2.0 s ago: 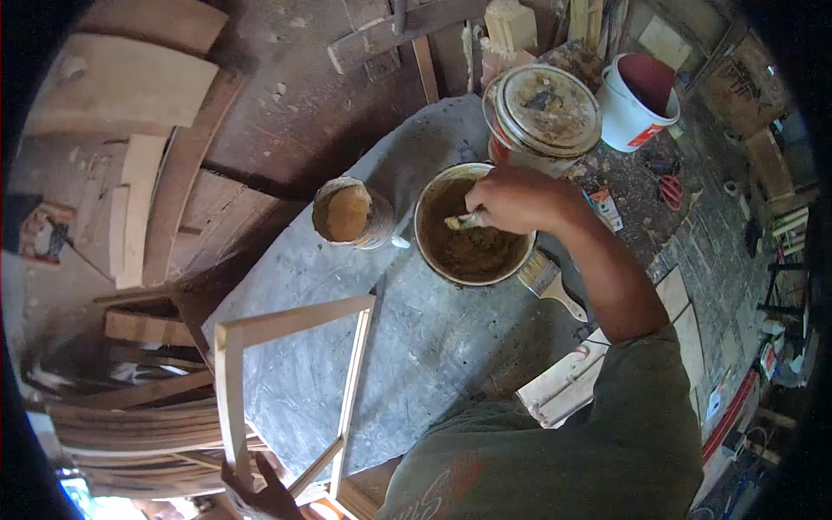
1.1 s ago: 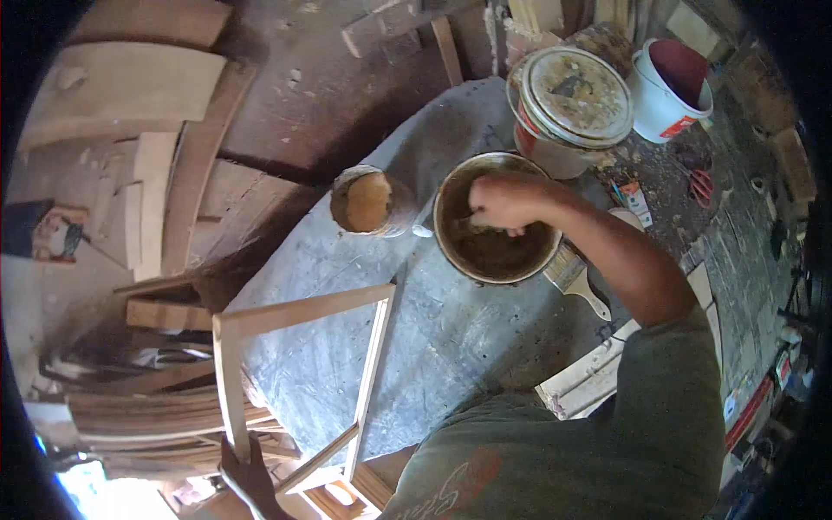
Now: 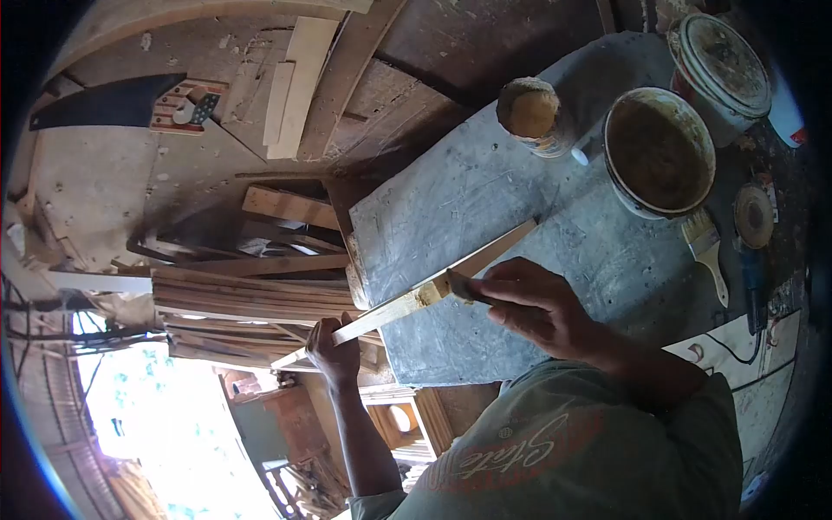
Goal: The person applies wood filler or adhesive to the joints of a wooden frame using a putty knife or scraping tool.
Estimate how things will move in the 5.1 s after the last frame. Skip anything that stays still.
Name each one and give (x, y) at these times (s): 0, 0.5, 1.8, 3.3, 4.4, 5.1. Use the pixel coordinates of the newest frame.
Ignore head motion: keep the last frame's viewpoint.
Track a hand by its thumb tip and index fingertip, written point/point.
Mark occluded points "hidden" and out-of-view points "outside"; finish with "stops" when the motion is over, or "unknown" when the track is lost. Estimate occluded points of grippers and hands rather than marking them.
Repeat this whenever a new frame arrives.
putty knife with green handle: (478, 291) (477, 271) (493, 278) (481, 267) (493, 294) (478, 290)
right hand: (492, 315)/(475, 283) (510, 288)/(477, 275) (519, 295)/(494, 279) (515, 283)/(486, 275) (510, 315)/(487, 287) (485, 312)/(462, 279)

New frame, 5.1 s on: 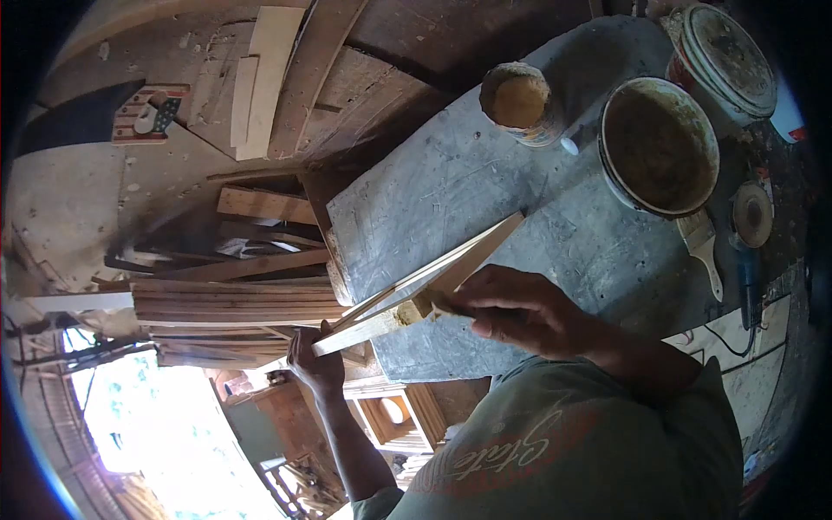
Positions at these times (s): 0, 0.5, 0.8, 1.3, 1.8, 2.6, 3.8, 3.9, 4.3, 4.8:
putty knife with green handle: (468, 312) (469, 297) (464, 335) (473, 282) (517, 256) (538, 230) (531, 244) (531, 246) (549, 232) (542, 240)
right hand: (476, 335)/(450, 302) (482, 323)/(456, 293) (487, 352)/(456, 322) (504, 299)/(471, 277) (537, 270)/(512, 245) (531, 235)/(528, 223) (524, 226)/(519, 224) (524, 231)/(520, 224) (543, 228)/(537, 224) (539, 227)/(530, 220)

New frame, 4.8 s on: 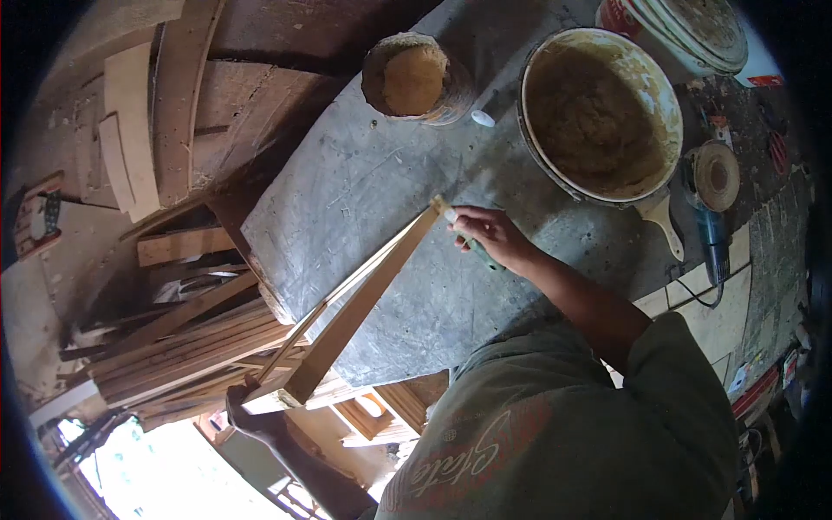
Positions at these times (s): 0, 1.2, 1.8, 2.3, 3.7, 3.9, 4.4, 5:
light wooden frame with crossbar: (321, 338) (326, 338) (326, 339) (324, 338) (209, 419) (222, 384) (222, 392) (212, 507)
putty knife with green handle: (467, 234) (468, 214) (471, 216) (464, 211) (504, 293) (507, 298) (499, 296) (293, 493)
left hand: (246, 375)/(251, 395) (248, 377)/(252, 396) (248, 379)/(252, 398) (248, 375)/(251, 396) (193, 481)/(192, 474) (219, 451)/(219, 449) (228, 465)/(229, 471) outside/(130, 512)
right hand: (460, 221)/(448, 213) (465, 221)/(459, 210) (465, 225)/(461, 212) (461, 218)/(456, 210) (484, 288)/(475, 273) (490, 293)/(483, 281) (480, 292)/(470, 278) (308, 503)/(275, 481)

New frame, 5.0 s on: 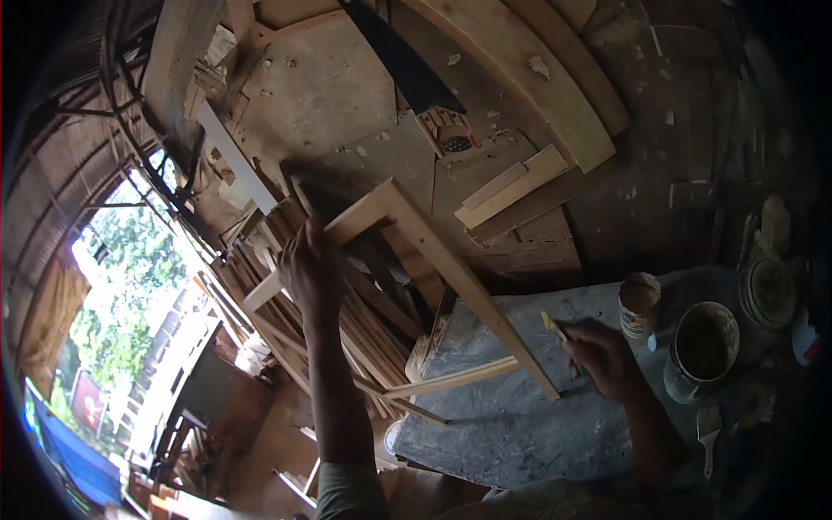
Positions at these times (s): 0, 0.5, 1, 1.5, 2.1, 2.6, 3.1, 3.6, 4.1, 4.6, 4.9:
light wooden frame with crossbar: (410, 325) (400, 329) (399, 331) (396, 337) (424, 377) (417, 388) (419, 388) (423, 387) (424, 391) (426, 384) (442, 359)
putty knife with green handle: (563, 342) (416, 253) (408, 255) (412, 266) (551, 398) (553, 395) (556, 383) (568, 386) (556, 391) (554, 392) (597, 392)
left hand: (316, 224)/(321, 233) (274, 288)/(294, 309) (276, 294)/(294, 316) (272, 302)/(290, 310) (236, 311)/(226, 297) (229, 320)/(214, 307) (227, 322)/(210, 308) (233, 319)/(210, 309) (240, 308)/(218, 301) (257, 300)/(234, 291) (280, 265)/(268, 256)
right hand: (571, 347)/(560, 332) (439, 294)/(413, 247) (439, 294)/(408, 259) (443, 300)/(417, 273) (553, 410)/(551, 395) (556, 410)/(553, 394) (560, 396)/(551, 384) (571, 398)/(564, 383) (557, 407)/(555, 386) (556, 404)/(552, 386) (595, 400)/(591, 386)

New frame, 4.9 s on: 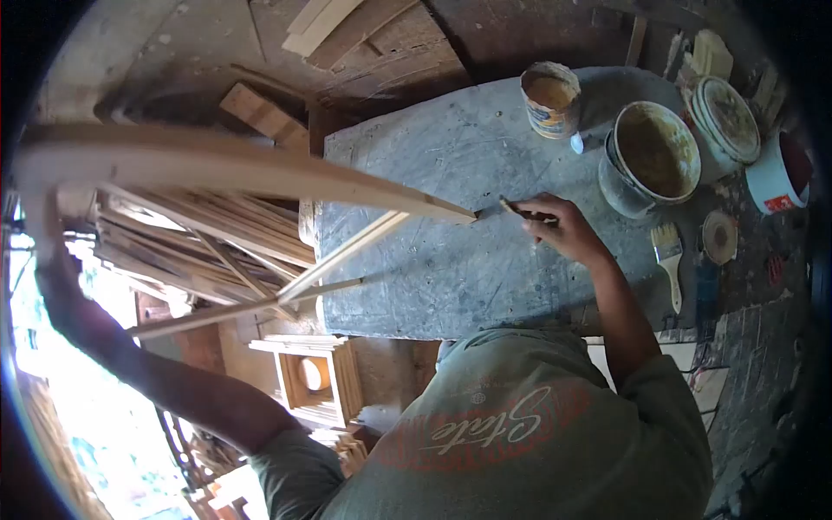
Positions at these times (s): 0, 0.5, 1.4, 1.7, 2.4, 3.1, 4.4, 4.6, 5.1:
light wooden frame with crossbar: (273, 240) (180, 328) (382, 253) (402, 244) (402, 233) hidden (409, 219) stops
putty knife with green handle: (526, 214) (532, 257) (581, 264) (515, 280) (432, 240) (426, 162) (422, 165) (421, 167) (427, 169)
left hand: (57, 248)/(53, 243) (39, 242)/(25, 236) (252, 257)/(255, 271) (291, 242)/(293, 257) (371, 211)/(358, 196) unknown
right hand: (526, 225)/(514, 207) (523, 251)/(516, 240) (572, 265)/(570, 260) (507, 288)/(509, 287) (426, 242)/(435, 233) (421, 163)/(421, 150) (411, 158)/(418, 149) (410, 160)/(417, 153) (418, 163)/(425, 154)

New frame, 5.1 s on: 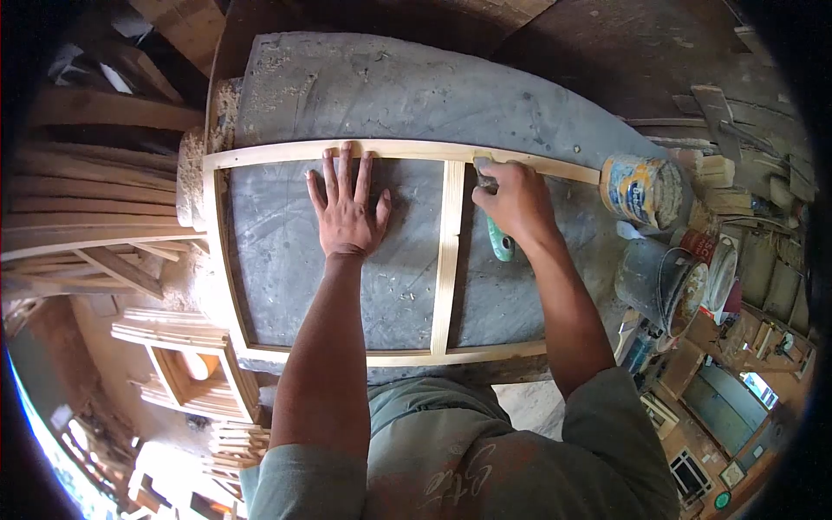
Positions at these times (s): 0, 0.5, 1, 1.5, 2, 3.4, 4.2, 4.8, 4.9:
putty knife with green handle: (493, 208) (490, 205) (490, 205) (509, 226) (547, 164) (551, 170) (541, 167) (495, 291) (503, 299)
right hand: (481, 190)/(487, 171) (480, 187)/(485, 171) (479, 187)/(486, 166) (497, 197)/(499, 175) (541, 176)/(543, 156) (562, 185)/(549, 166) (559, 179)/(542, 164) (499, 290)/(491, 270) (508, 296)/(503, 278)

